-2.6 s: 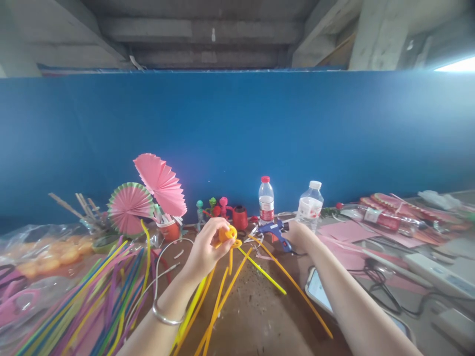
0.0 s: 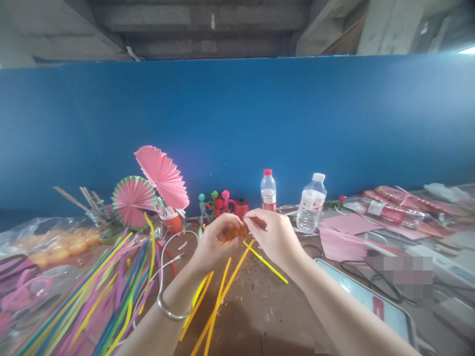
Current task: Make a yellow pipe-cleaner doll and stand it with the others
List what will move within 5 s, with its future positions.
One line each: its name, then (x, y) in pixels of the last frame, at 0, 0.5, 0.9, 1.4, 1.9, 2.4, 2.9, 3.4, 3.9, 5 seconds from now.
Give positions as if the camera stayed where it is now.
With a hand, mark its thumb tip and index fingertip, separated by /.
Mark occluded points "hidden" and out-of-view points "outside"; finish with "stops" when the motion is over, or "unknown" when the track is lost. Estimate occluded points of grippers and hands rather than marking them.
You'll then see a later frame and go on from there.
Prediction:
yellow-orange pipe-cleaner doll: (233, 231) (235, 231) (234, 228) (234, 226) (234, 226) (230, 223) (230, 225) (230, 223) (231, 222) (225, 228)
left hand: (243, 237)/(241, 230) (242, 236)/(240, 228) (241, 233)/(236, 223) (239, 233)/(235, 222) (240, 235)/(235, 219) (238, 229)/(236, 215) (238, 229)/(239, 215) (237, 228)/(236, 217) (232, 228)/(230, 218) (216, 222)/(223, 223)
right hand: (251, 221)/(244, 226) (248, 223)/(241, 224) (252, 220)/(242, 221) (252, 230)/(239, 219) (247, 226)/(235, 220) (245, 222)/(233, 217) (244, 222)/(236, 221) (243, 224)/(244, 224) (244, 227)/(242, 229) (237, 239)/(232, 236)

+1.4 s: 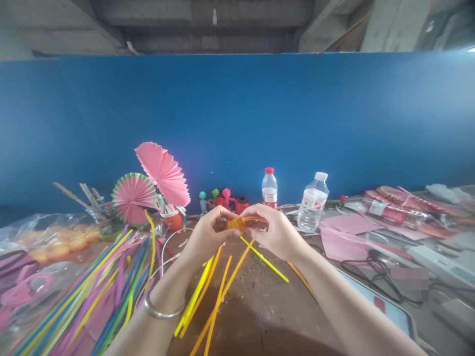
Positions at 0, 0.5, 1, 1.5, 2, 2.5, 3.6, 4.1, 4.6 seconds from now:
yellow-orange pipe-cleaner doll: (236, 224) (235, 225) (232, 222) (232, 224) (232, 222) (233, 220) (227, 226) (231, 232) (233, 243)
left hand: (241, 232)/(236, 220) (241, 234)/(237, 218) (240, 227)/(237, 214) (240, 228)/(241, 213) (239, 227)/(238, 215) (234, 227)/(232, 216) (218, 220)/(225, 221) (229, 220)/(234, 225) (234, 232)/(237, 242)
right hand: (254, 229)/(241, 218) (249, 225)/(237, 218) (247, 220)/(235, 216) (247, 221)/(238, 220) (245, 222)/(246, 222) (246, 225)/(244, 228) (239, 237)/(234, 235) (253, 227)/(242, 234) (246, 237)/(242, 248)

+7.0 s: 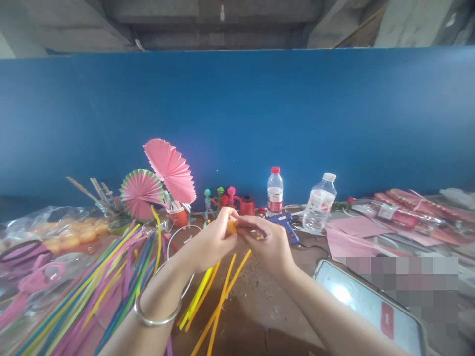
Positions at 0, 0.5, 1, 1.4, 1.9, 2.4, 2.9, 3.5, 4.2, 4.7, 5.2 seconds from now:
yellow-orange pipe-cleaner doll: (232, 227) (233, 227) (237, 228) (239, 228) (238, 225) (241, 224) (239, 231) (238, 238) (242, 226) stops
left hand: (238, 233)/(240, 222) (242, 234)/(242, 225) (244, 235)/(243, 221) (244, 236)/(244, 221) (242, 232)/(245, 217) (246, 232)/(245, 216) (239, 234)/(241, 227) (233, 243)/(239, 240) (252, 225)/(253, 215) (253, 230)/(250, 221) (251, 230)/(249, 225)
right hand: (243, 231)/(236, 221) (246, 229)/(238, 221) (245, 230)/(245, 217) (246, 233)/(248, 215) (250, 226)/(251, 212) (249, 225)/(245, 216) (247, 230)/(240, 221) (244, 239)/(239, 237) (254, 221)/(245, 213) (255, 219)/(252, 219) (252, 226)/(253, 230)

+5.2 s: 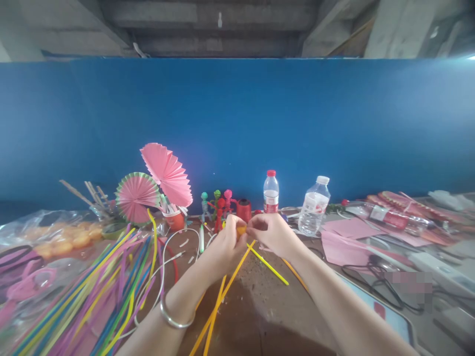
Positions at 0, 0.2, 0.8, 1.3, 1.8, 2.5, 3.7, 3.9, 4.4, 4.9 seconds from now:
yellow-orange pipe-cleaner doll: (240, 230) (240, 230) (239, 232) (237, 230) (232, 233) (223, 218) (226, 219) (217, 230) (220, 230) (227, 235)
left hand: (246, 234)/(244, 228) (244, 233)/(243, 229) (243, 233)/(244, 231) (240, 230)/(243, 228) (232, 226)/(230, 225) (212, 205)/(217, 209) (228, 221)/(231, 211) (213, 210)/(225, 212) (230, 219)/(228, 233) (226, 216)/(225, 234)
right hand: (248, 229)/(249, 234) (250, 229)/(249, 233) (246, 232)/(248, 236) (245, 229)/(248, 226) (249, 223)/(247, 223) (232, 233)/(234, 242) (234, 234)/(233, 243) (231, 237)/(229, 250) (229, 242)/(228, 253) (230, 242)/(228, 252)

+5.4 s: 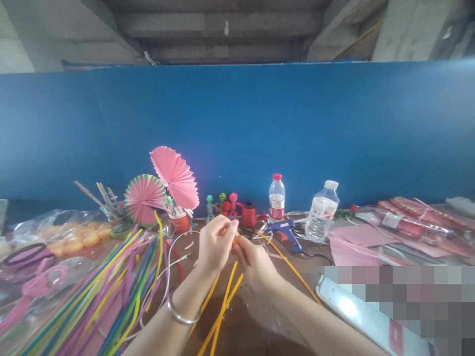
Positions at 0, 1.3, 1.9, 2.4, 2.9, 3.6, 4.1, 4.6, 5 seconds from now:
yellow-orange pipe-cleaner doll: (235, 238) (227, 235) (226, 232) (233, 223) (235, 221) (220, 209) (222, 209) (165, 189) (151, 192)
orange pipe cleaner: (229, 301) (229, 301) (229, 301) (229, 301) (229, 301) (229, 301) (229, 301) (212, 332) (213, 311)
left hand: (237, 223)/(235, 237) (235, 226)/(230, 240) (225, 214)/(234, 214) (237, 228)/(240, 209) (235, 229)/(237, 212) (223, 214)/(216, 202) (224, 217)/(222, 202) (176, 200)/(162, 173) (160, 202)/(149, 177)
right hand: (237, 246)/(230, 249) (235, 249)/(229, 248) (238, 244)/(237, 251) (239, 240)/(240, 250) (240, 238)/(238, 250) (238, 238)/(232, 244) (257, 225)/(259, 217) (241, 287)/(235, 290) (233, 257)/(230, 253)

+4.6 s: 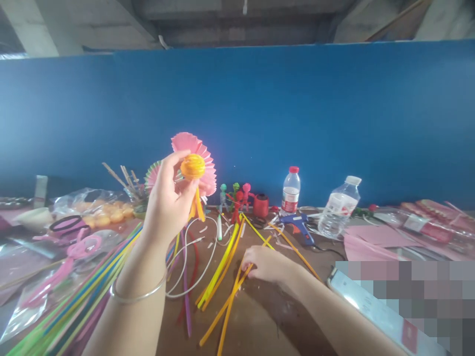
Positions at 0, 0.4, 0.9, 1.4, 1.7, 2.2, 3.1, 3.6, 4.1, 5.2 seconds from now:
yellow-orange pipe-cleaner doll: (193, 169) (180, 171) (198, 174) (216, 181) (236, 192) (237, 188) (231, 187) (204, 172) hidden (238, 201)
orange pipe cleaner: (226, 304) (231, 284) stops
left hand: (203, 181)/(191, 153) (188, 181)/(179, 157) (200, 182)/(203, 166) (213, 187)/(222, 172) (232, 196)/(242, 179) (234, 193)/(241, 181) (233, 190)/(234, 176) (205, 178)/(203, 165) unknown
right hand: (253, 269)/(246, 271) (252, 239)/(250, 235) (206, 239)/(196, 245) (282, 199)/(276, 224) (236, 204)/(235, 204) (269, 198)/(271, 207) (253, 220)/(246, 238) (280, 208)/(282, 214) (319, 212)/(313, 202) (280, 203)/(258, 206)

